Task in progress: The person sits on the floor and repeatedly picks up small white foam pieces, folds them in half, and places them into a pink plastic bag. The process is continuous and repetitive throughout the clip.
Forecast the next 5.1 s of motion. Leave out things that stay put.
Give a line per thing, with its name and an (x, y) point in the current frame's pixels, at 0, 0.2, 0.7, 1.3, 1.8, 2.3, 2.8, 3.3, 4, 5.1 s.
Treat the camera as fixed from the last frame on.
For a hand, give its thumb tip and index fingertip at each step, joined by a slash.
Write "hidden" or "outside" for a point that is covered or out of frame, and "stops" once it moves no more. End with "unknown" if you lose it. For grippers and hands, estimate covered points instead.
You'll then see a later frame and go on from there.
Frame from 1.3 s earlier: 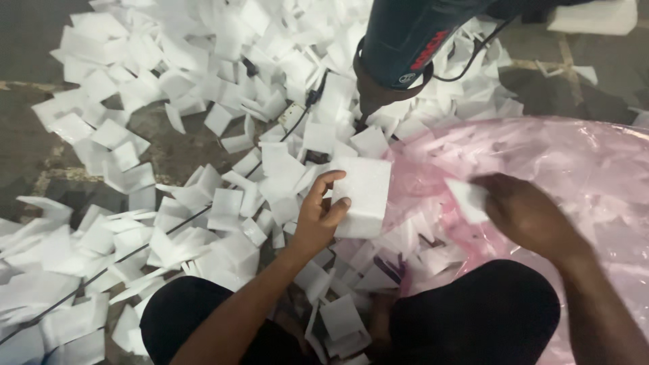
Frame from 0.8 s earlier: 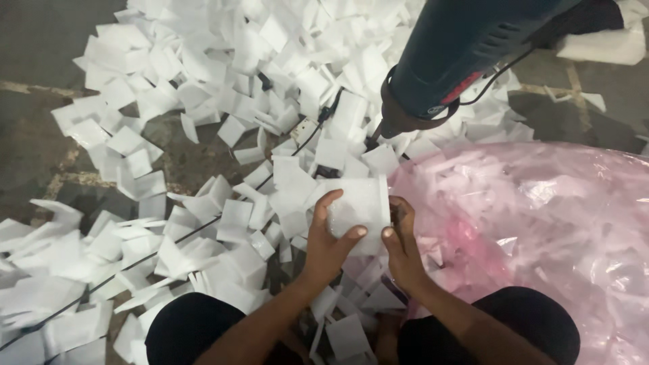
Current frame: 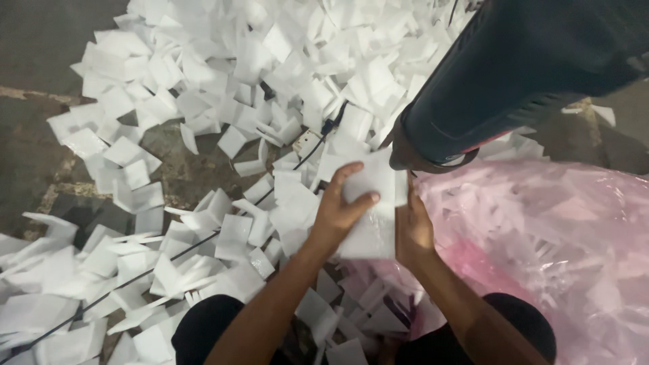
folded white foam piece: (367, 211) (366, 192) (375, 233) (369, 243) (371, 181) (374, 213) (448, 232) hidden hidden hidden
small flat white foam square: (400, 188) (395, 172) (404, 227) (400, 243) (402, 190) (399, 213) (467, 233) hidden hidden hidden
folded white foam piece: hidden hidden hidden hidden hidden hidden hidden hidden (350, 239) (367, 253)
small flat white foam square: hidden hidden hidden hidden hidden hidden hidden hidden (469, 292) (397, 228)
left hand: (376, 197)/(362, 166) (374, 178)/(361, 150) (381, 264)/(368, 215) (371, 247)/(350, 200) (376, 168)/(355, 142) (382, 210)/(367, 177) (355, 236)/(347, 214) (343, 250)/(330, 225) (338, 243)/(337, 234) (376, 264)/(363, 225)
right hand: (415, 190)/(393, 173) (408, 170)/(383, 161) (397, 257)/(411, 214) (394, 261)/(401, 220) (416, 181)/(392, 175) (388, 238)/(395, 208) (494, 233)/(490, 208) (456, 295)/(450, 278) (463, 289)/(466, 272) (407, 246)/(404, 217)

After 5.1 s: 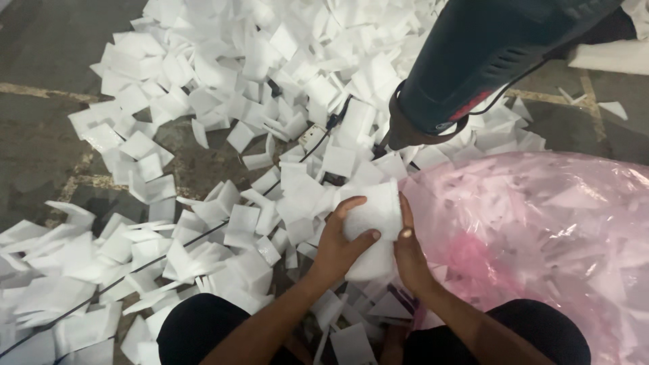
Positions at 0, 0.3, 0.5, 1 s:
folded white foam piece: (369, 229) (372, 223) (372, 196) (369, 217)
small flat white foam square: (396, 208) (399, 188) (399, 172) (393, 187)
left hand: (377, 235)/(365, 201) (376, 207)/(371, 182) (376, 176)/(370, 157) (381, 208)/(370, 176)
right hand: (405, 222)/(403, 199) (413, 203)/(395, 183) (413, 171)/(383, 168) (399, 206)/(398, 179)

